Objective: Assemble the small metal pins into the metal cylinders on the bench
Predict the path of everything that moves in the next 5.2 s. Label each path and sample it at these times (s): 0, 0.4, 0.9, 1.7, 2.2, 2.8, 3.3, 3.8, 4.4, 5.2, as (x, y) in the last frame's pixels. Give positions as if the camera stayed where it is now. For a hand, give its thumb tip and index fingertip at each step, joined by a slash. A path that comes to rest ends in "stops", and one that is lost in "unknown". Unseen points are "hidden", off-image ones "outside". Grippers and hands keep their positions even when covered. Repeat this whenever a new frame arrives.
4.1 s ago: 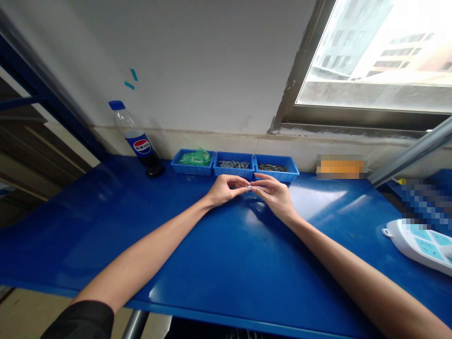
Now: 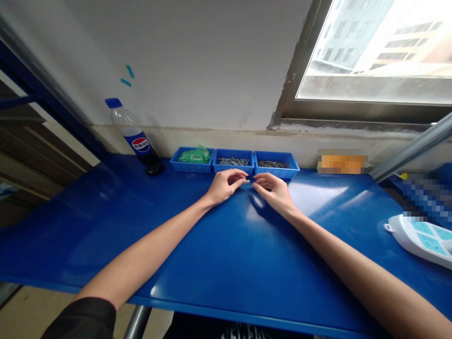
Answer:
blue plastic bin: (234, 161) (234, 161) (234, 161) (234, 161) (234, 161) (234, 163) (235, 164) (236, 172) stops
bunch of metal cylinders: (234, 161) (234, 161) (234, 161) (234, 161) (234, 161) (234, 161) (237, 164) (241, 171) (241, 176) (245, 187)
left hand: (247, 181)/(248, 178) (250, 184)/(246, 180) (247, 178)/(243, 181) (247, 179)/(244, 181) (249, 187)/(248, 188) (233, 172)/(237, 165) (226, 174)/(231, 178) (240, 190)/(238, 186) (249, 190)/(246, 187) (244, 194)/(246, 191)
right hand: (253, 184)/(253, 180) (248, 189)/(247, 187) (251, 184)/(249, 188) (251, 184)/(250, 189) (256, 185)/(257, 188) (258, 194)/(257, 194) (256, 182)/(259, 182) (256, 182)/(260, 176) (257, 187)/(261, 185) (258, 187)/(261, 187)

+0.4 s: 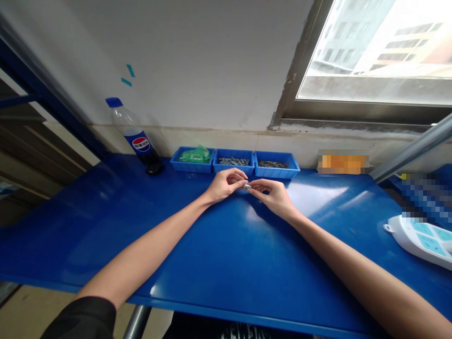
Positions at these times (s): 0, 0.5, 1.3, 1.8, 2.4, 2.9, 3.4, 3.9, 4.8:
blue plastic bin: (234, 161) (234, 161) (234, 161) (234, 161) (235, 162) (235, 164) (236, 172) stops
bunch of metal cylinders: (234, 161) (234, 161) (234, 161) (234, 161) (234, 161) (238, 164) (241, 171) (241, 176) (246, 187)
left hand: (250, 184)/(246, 180) (247, 178)/(244, 181) (247, 179)/(245, 181) (249, 187)/(248, 188) (233, 172)/(237, 165) (226, 173)/(231, 178) (240, 190)/(238, 186) (249, 189)/(246, 187) (244, 194)/(246, 191)
right hand: (248, 189)/(247, 187) (251, 184)/(249, 188) (252, 184)/(250, 189) (256, 185)/(257, 188) (259, 194)/(257, 194) (257, 182)/(260, 182) (256, 182)/(260, 176) (257, 187)/(261, 185) (258, 187)/(261, 187)

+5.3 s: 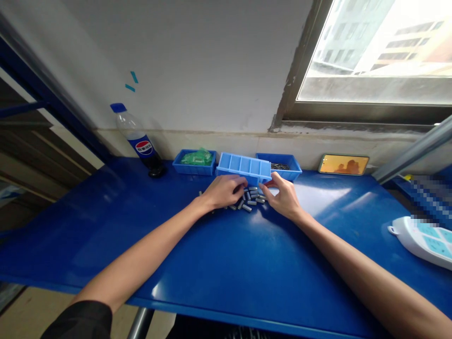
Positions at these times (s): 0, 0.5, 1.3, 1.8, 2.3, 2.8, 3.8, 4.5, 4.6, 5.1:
blue plastic bin: (244, 169) (233, 162) (236, 161) stops
blue plastic bin: (281, 167) (281, 167) (279, 171) (275, 162) (227, 165) (221, 166) (243, 175) (249, 172) (252, 168) (279, 148)
bunch of thin metal pins: (280, 167) (279, 169) (277, 171) (281, 165) (235, 167) (233, 173) hidden (247, 207) stops
left hand: (242, 188)/(247, 189) (220, 198)/(218, 182) (246, 194)/(245, 176) (254, 188)/(246, 164) (233, 177)/(217, 154) (228, 178)/(216, 153) (245, 190)/(232, 153) (257, 179)/(246, 145) (260, 178)/(247, 144) (245, 168)/(247, 161)
right hand: (261, 186)/(269, 187) (254, 164)/(257, 158) (279, 178)/(291, 180) (277, 174)/(289, 183) (262, 187)/(265, 177) (244, 202)/(238, 193) (256, 189)/(250, 188) (261, 192)/(256, 185) (256, 194)/(256, 190) (281, 171)/(277, 167)

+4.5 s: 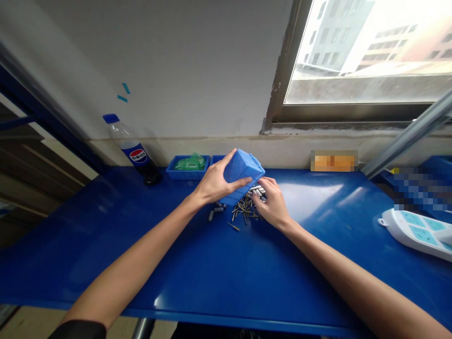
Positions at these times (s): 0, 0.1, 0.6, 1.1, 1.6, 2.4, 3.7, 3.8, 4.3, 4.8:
blue plastic bin: (242, 175) (244, 171) (269, 151) (274, 167) stops
blue plastic bin: (188, 168) (188, 168) (188, 168) (188, 168) (188, 168) (179, 170) (244, 178) (245, 178) (210, 173) (182, 166)
bunch of small green plastic bags: (191, 163) (191, 163) (191, 163) (191, 163) (191, 163) (182, 163) (238, 207) (239, 207) (239, 216) (239, 216)
left hand: (250, 182)/(238, 149) (252, 180)/(239, 148) (238, 171)/(240, 164) (238, 186)/(239, 177) (229, 181)/(233, 177) (205, 189)/(206, 193) (251, 196)/(251, 158) (251, 196)/(251, 159) (216, 172)/(209, 153) (176, 160)/(158, 148)
right hand: (255, 193)/(250, 187) (250, 196)/(249, 192) (272, 172)/(269, 169) (272, 178)/(271, 171) (259, 181)/(252, 175) (197, 170)/(197, 171) (271, 174)/(255, 179) (270, 176)/(257, 180) (262, 186)/(263, 178) (200, 182)/(202, 175)

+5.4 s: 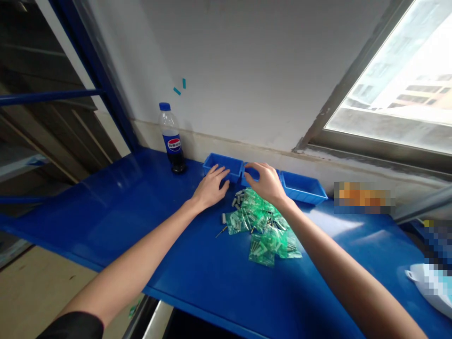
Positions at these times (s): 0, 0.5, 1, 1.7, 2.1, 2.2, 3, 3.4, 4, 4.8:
bunch of small green plastic bags: (263, 224) (264, 219) (274, 214) stops
small green plastic bag: hidden hidden hidden hidden hidden hidden (278, 195) (269, 194) (239, 165) (220, 167)
left hand: (228, 181)/(229, 171) (254, 200)/(265, 190) (256, 195)/(265, 193) (260, 195)/(265, 196) (252, 194)/(256, 196) (252, 195)/(256, 195) (264, 200)/(266, 191) (272, 203)/(263, 208) (237, 165)/(235, 173) (239, 177)/(239, 184)
right hand: (247, 174)/(244, 169) (263, 236)/(265, 202) (287, 201)/(279, 192) (299, 195)/(293, 198) (292, 199)/(295, 201) (289, 199)/(293, 202) (294, 199)/(294, 196) (288, 200)/(289, 194) (265, 181)/(267, 183) (216, 247)/(212, 236)

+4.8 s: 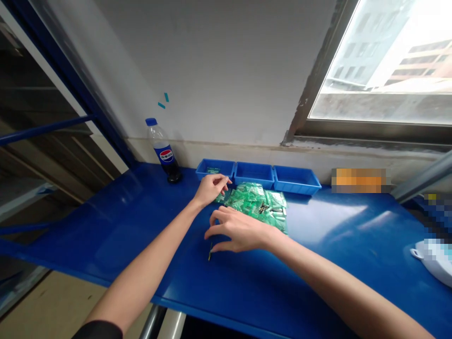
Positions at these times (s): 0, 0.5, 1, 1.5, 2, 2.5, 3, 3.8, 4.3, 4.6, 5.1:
thin metal pin: (210, 252) (210, 252) (224, 213) (233, 191) (206, 227) (206, 227) (206, 227) (206, 227) (206, 227) (210, 225) (242, 188)
small metal cylinder: (217, 214) (217, 214) (217, 214) (217, 214) (217, 214) (215, 214) (236, 194) (231, 195) (237, 187) (240, 182) (246, 175)
left hand: (230, 178)/(232, 185) (229, 178)/(229, 184) (229, 179)/(229, 185) (232, 181)/(233, 185) (232, 189)/(230, 193) (228, 186)/(228, 190) (236, 194)/(235, 193) (231, 202)/(228, 195) (217, 225)/(220, 220) (208, 226)/(210, 226) (243, 192)/(242, 190)
right hand: (213, 249)/(209, 239) (215, 234)/(217, 226) (219, 218)/(220, 220) (238, 195)/(240, 195) (243, 200)/(243, 200) (215, 218)/(220, 211) (234, 196)/(240, 194) (235, 193)/(236, 191) (249, 181)/(248, 176) (248, 184)/(245, 179) (248, 195)/(244, 191)

